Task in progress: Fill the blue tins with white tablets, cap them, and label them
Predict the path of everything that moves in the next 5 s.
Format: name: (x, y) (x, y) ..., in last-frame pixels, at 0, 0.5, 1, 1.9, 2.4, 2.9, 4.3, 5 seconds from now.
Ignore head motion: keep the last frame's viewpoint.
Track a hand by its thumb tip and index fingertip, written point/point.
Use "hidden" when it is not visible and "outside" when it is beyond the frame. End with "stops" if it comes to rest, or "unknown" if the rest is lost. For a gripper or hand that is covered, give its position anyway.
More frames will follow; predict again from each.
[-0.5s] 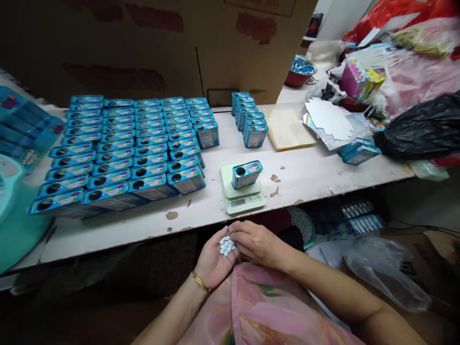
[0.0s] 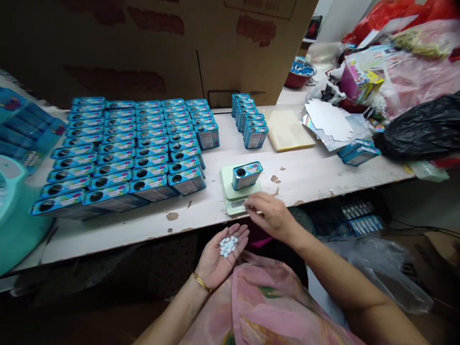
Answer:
handful of white tablets: (228, 246) (223, 245) (229, 248) (224, 231) (227, 252) (227, 238) (229, 240) (227, 248)
left hand: (230, 230)/(237, 226) (225, 229)/(233, 222) (230, 231)/(235, 228) (224, 217)/(233, 209) (232, 231)/(241, 226) (228, 221)/(235, 218) (231, 223)/(241, 219) (229, 226)/(240, 221)
right hand: (248, 211)/(242, 210) (244, 190)/(235, 186) (239, 247)/(230, 238) (245, 170)/(237, 168) (237, 253)/(231, 247) (240, 226)/(235, 226) (242, 213)/(238, 214) (233, 244)/(224, 236)

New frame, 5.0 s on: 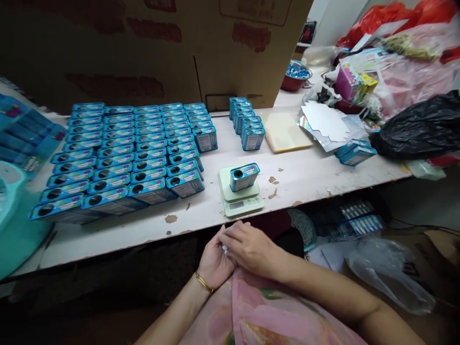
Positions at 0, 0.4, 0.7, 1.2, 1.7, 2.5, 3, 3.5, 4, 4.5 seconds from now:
blue tin: (244, 175) (244, 175) (244, 175) (244, 175) (244, 175) (244, 175) (244, 175) (244, 175) (244, 175) (238, 162)
handful of white tablets: (225, 249) (232, 254) (232, 251) (227, 244) (227, 247) (219, 250) (220, 245) (221, 232) (222, 227) (204, 237)
left hand: (227, 228)/(238, 222) (233, 231)/(247, 229) (234, 231)/(242, 234) (228, 227)/(238, 221) (228, 230)/(237, 225) (221, 236)/(225, 232) (225, 244)/(226, 231) (220, 221)/(227, 214) (221, 218)/(229, 210) (205, 229)/(210, 220)
right hand: (231, 245)/(222, 237) (236, 252)/(229, 248) (233, 248)/(231, 249) (245, 177)/(239, 179) (265, 191)/(258, 190) (248, 183)/(243, 158) (258, 189)/(258, 165) (237, 223)/(234, 222) (244, 200)/(235, 200) (245, 169)/(240, 158)

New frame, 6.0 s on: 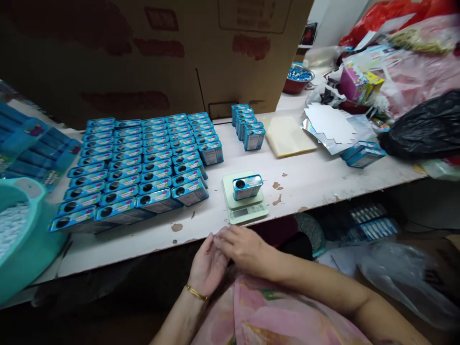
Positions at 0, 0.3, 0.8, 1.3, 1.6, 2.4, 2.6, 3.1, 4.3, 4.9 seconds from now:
handful of white tablets: hidden hidden hidden hidden hidden hidden hidden outside (215, 249) (223, 227)
left hand: (215, 234)/(224, 226) (222, 242)/(235, 237) (211, 247)/(219, 240) (186, 245)/(192, 236) (90, 249)/(100, 238) (50, 237)/(49, 235) (45, 236)/(45, 232) outside (216, 237)/(222, 231) (221, 215)/(227, 209)
right hand: (228, 245)/(221, 239) (234, 263)/(230, 262) (250, 182)/(247, 180) (253, 179)/(247, 178) (233, 233)/(224, 233) (220, 256)/(217, 253) (217, 256)/(216, 253) (228, 252)/(226, 252) (223, 253)/(217, 247) (231, 226)/(226, 225)

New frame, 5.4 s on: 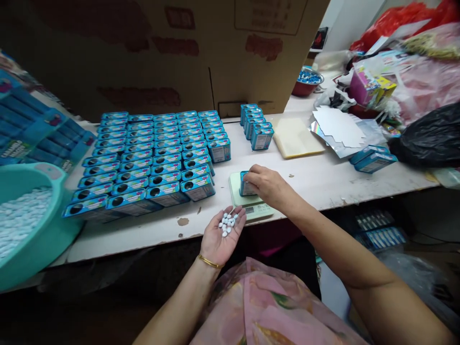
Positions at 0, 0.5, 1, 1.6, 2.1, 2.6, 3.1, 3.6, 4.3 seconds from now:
blue tin: (248, 184) (248, 184) (248, 184) (248, 184) (248, 184) (248, 184) (248, 184) (221, 155) (221, 155)
blue tin: (262, 137) (262, 137) (262, 137) (262, 137) (262, 137) (262, 137) (262, 137) (262, 137) (258, 166)
handful of white tablets: (228, 223) (226, 228) (231, 249) (235, 245) (231, 245) (228, 248) (224, 246) (204, 248) (213, 236)
left hand: (224, 213)/(230, 209) (224, 218)/(228, 214) (233, 231)/(239, 225) (236, 231)/(240, 228) (232, 232)/(237, 229) (230, 234)/(236, 232) (225, 234)/(232, 231) (205, 237)/(209, 231) (214, 226)/(217, 222)
right hand: (250, 182)/(246, 183) (249, 178)/(242, 179) (238, 249)/(229, 240) (246, 242)/(238, 237) (262, 180)/(255, 177) (282, 195)/(276, 190) (267, 192)/(265, 173) (232, 152)/(227, 144) (258, 164)/(256, 164)

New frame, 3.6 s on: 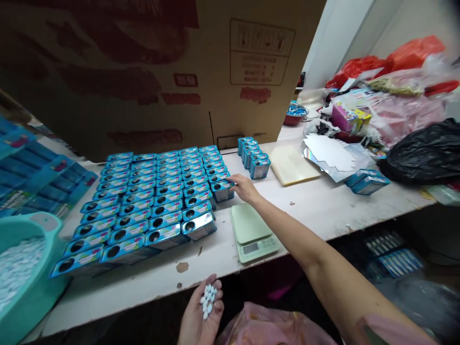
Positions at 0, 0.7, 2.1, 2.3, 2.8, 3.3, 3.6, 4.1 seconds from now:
blue tin: (260, 168) (259, 198) (257, 215) (257, 215) (255, 217) (240, 230) (245, 227) (258, 212)
handful of white tablets: (208, 300) (219, 285) (246, 302) (246, 302) (223, 263) (226, 253) (227, 248) (198, 266)
left hand: (210, 286)/(214, 277) (220, 271)/(222, 266) (248, 281)/(254, 275) (250, 277)/(256, 277) (221, 250)/(226, 244) (224, 235)/(229, 230) (224, 236)/(227, 232) (199, 249)/(202, 249)
right hand: (234, 185)/(229, 178) (260, 198)/(258, 198) (257, 298)/(252, 299) (252, 303)/(247, 302) (261, 222)/(259, 207) (244, 246)/(229, 245) (252, 236)/(238, 233) (264, 220)/(264, 206)

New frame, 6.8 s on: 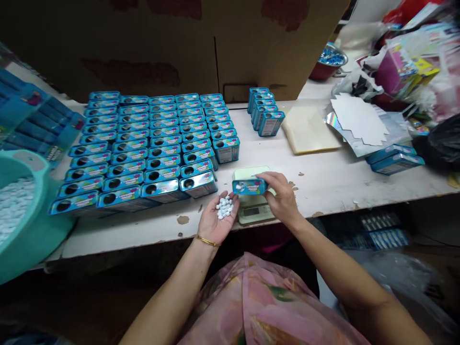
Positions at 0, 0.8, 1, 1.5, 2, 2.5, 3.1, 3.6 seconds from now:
blue tin: (249, 186) (261, 180) stops
handful of white tablets: (224, 206) (232, 249) (232, 253) (233, 255) (234, 254) (231, 255) (233, 262) (230, 252)
left hand: (220, 196)/(224, 193) (234, 234)/(242, 228) (236, 238)/(242, 235) (236, 241)/(241, 239) (235, 242)/(240, 239) (231, 242)/(236, 239) (237, 246)/(242, 242) (231, 240)/(235, 237)
right hand: (264, 189)/(255, 177) (242, 252)/(234, 244) (242, 257)/(236, 252) (242, 261)/(236, 257) (269, 211)/(258, 203) (265, 183)/(251, 177) (244, 261)/(241, 258) (269, 205)/(264, 190)

